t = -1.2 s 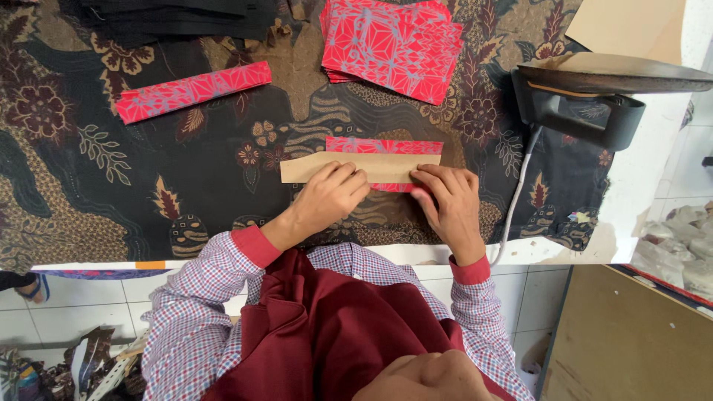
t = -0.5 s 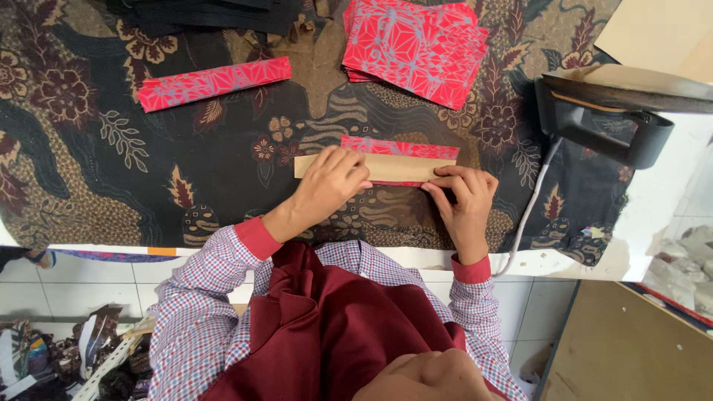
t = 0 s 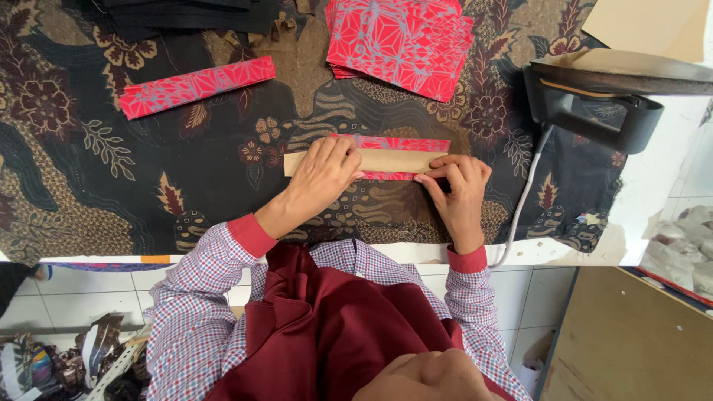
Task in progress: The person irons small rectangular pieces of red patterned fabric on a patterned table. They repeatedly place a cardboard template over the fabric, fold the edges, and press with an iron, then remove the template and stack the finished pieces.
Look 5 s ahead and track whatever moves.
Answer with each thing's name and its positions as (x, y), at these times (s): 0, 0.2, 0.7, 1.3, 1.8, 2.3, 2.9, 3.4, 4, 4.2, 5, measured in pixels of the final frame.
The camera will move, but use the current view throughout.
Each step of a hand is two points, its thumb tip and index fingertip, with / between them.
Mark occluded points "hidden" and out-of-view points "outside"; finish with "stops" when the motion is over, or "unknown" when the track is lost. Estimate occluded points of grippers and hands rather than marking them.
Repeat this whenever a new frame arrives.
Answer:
red patterned fabric piece: (390, 158) (391, 158) (392, 158) (392, 163) (395, 163) (391, 165) (386, 164) (342, 174) (372, 164) stops
long cardboard template strip: (367, 162) (368, 161) (369, 161) (367, 163) (365, 164) (363, 166) (358, 166) (323, 161) (341, 166) (339, 165) (345, 160)
clothes iron with dark handle: (610, 95) (610, 95) (610, 95) (610, 95) (610, 95) (597, 96) (436, 174) (380, 161) (433, 198) (403, 189) (594, 121)
left hand: (358, 176)/(355, 155) (358, 174)/(355, 155) (354, 162)/(374, 137) (379, 175)/(398, 144) (381, 175)/(396, 148) (374, 172)/(392, 147) (370, 180)/(367, 141) (332, 178)/(325, 167) (332, 176)/(322, 170) (321, 169)/(317, 164) (311, 171)/(310, 146)
right hand: (417, 178)/(430, 175) (417, 177)/(430, 175) (414, 175)/(430, 133) (418, 175)/(423, 147) (440, 166)/(451, 156) (589, 127)/(610, 112) (444, 181)/(468, 176) (382, 174)/(401, 159) (426, 216)/(441, 198) (393, 208)/(409, 192) (607, 148)/(587, 144)

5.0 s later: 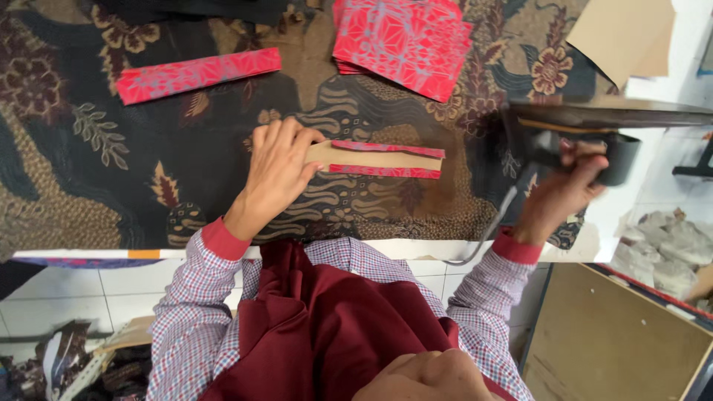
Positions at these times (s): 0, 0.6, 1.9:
long cardboard template strip: (356, 157) (358, 159) (224, 156)
left hand: (321, 166)/(322, 141) (310, 156)/(316, 143) (374, 174)/(380, 163)
right hand: (600, 157)/(581, 152) (437, 173)/(448, 173) (427, 173)/(433, 160)

